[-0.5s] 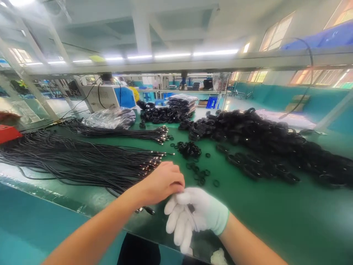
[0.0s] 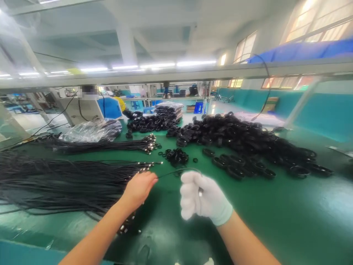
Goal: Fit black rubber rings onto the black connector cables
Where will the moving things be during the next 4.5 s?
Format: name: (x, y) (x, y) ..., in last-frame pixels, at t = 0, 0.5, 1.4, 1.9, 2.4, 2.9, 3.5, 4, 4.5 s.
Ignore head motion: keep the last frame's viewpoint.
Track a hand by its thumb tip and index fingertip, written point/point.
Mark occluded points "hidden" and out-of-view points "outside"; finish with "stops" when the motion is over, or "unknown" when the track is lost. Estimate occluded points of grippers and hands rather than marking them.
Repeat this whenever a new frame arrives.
black connector cable: (176, 171) (183, 229) (180, 205) (179, 204) (178, 213) (177, 204) (179, 203) (166, 234) (173, 208)
left hand: (160, 182)/(163, 186) (169, 223)/(166, 226) (164, 226)/(167, 229) (160, 226)/(160, 237) (164, 190)/(166, 198) (166, 221)/(166, 228) (152, 199)/(155, 205) (160, 220)/(159, 218) (152, 198)/(157, 205)
right hand: (193, 176)/(187, 181) (187, 175)/(177, 180) (180, 178)/(173, 177) (175, 184)/(167, 178) (173, 209)/(158, 203) (172, 191)/(165, 184) (176, 190)/(168, 184) (160, 226)/(150, 226) (171, 193)/(163, 188)

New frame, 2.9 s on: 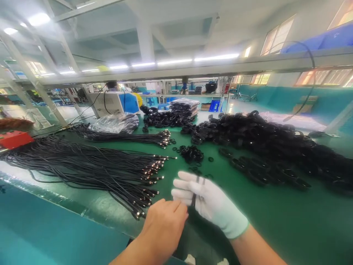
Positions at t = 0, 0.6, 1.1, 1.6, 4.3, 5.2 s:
black connector cable: (194, 197) (196, 197) (183, 223) (190, 201) (197, 243) (182, 248)
left hand: (181, 211)/(181, 218) (168, 189)/(170, 195) (176, 209)/(175, 208) (168, 189)/(172, 195) (158, 201)/(169, 198) (161, 217)/(165, 219)
right hand: (191, 183)/(182, 176) (195, 183)/(186, 177) (178, 214)/(168, 213) (191, 186)/(181, 179) (187, 249)/(156, 259) (189, 222)/(163, 219)

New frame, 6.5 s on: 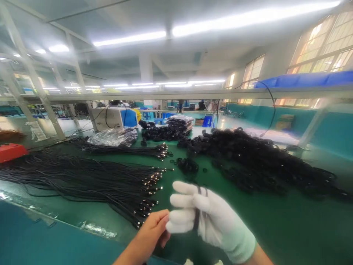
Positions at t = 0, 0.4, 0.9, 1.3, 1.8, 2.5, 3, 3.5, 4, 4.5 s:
black connector cable: (197, 213) (191, 235) (198, 218) (189, 250) (189, 233) (186, 239) (180, 260) outside (218, 249) (181, 245)
left hand: (174, 212)/(176, 231) (182, 222)/(178, 224) (175, 238)/(180, 252) (178, 230)/(178, 230) unknown
right hand: (195, 199)/(190, 199) (185, 222)/(171, 220) (194, 202)/(182, 191) (183, 235)/(170, 233) (187, 214)/(176, 205) (179, 222)/(171, 214) (171, 256)/(169, 250) (178, 248)/(165, 259) (210, 251)/(186, 256) outside

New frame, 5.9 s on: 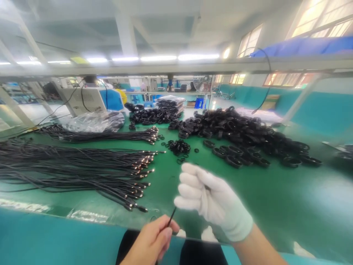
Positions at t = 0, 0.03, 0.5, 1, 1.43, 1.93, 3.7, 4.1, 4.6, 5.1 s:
black connector cable: (173, 214) (174, 212) (163, 232) (182, 210) (163, 246) (180, 211) (170, 249) (184, 209) (178, 221) (177, 239)
left hand: (174, 227)/(178, 236) (173, 233)/(177, 242) (151, 204)/(155, 212) (161, 211)/(167, 224) (158, 220)/(156, 220) (158, 225)/(162, 240) (163, 216)/(168, 221) (155, 240)/(161, 244) (169, 221)/(165, 227) (169, 212)/(167, 219)
right hand: (200, 171)/(194, 174) (198, 168)/(194, 170) (165, 226)/(143, 237) (174, 191)/(165, 192) (160, 239)/(148, 243) (175, 198)/(178, 200) (164, 239)/(155, 237) (182, 190)/(174, 184) (169, 212)/(161, 208) (172, 227)/(161, 235)

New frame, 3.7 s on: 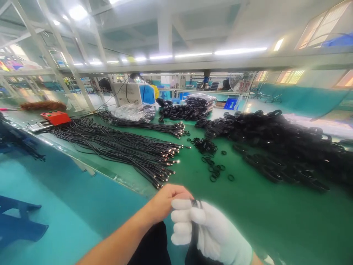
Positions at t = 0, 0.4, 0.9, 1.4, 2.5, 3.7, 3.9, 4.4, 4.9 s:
black connector cable: (195, 227) (209, 200) (203, 207) (201, 222) (197, 216) (202, 202) (199, 198) (202, 193) (201, 191)
left hand: (188, 199)/(193, 205) (178, 217)/(183, 222) (194, 205)/(190, 208) (194, 197)/(192, 202) (190, 210)/(190, 209) (192, 190)/(204, 193) (192, 188)/(205, 192) (196, 180)/(201, 180) (194, 183)/(197, 181)
right hand: (194, 214)/(183, 212) (210, 182)/(201, 174) (197, 196)/(188, 191) (198, 210)/(186, 213) (195, 237)/(186, 250) (200, 210)/(194, 181) (191, 218)/(182, 193) (198, 189)/(186, 186) (193, 192)/(188, 194)

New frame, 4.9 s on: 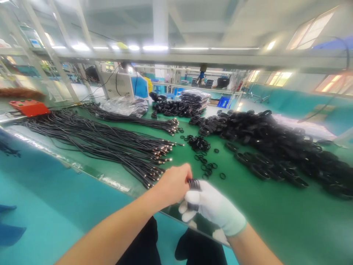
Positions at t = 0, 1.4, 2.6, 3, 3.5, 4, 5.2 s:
black connector cable: (194, 193) (198, 186) (216, 167) (222, 169) (215, 170) (200, 181) (206, 173)
left hand: (187, 183)/(190, 181) (189, 180)/(191, 181) (203, 166)/(203, 171) (200, 165)/(198, 172) (194, 187)/(200, 181) (199, 197)/(199, 180) (200, 168)/(208, 160)
right hand: (186, 195)/(180, 196) (190, 198)/(187, 194) (205, 165)/(206, 160) (225, 179)/(208, 172) (207, 181)/(202, 167) unknown

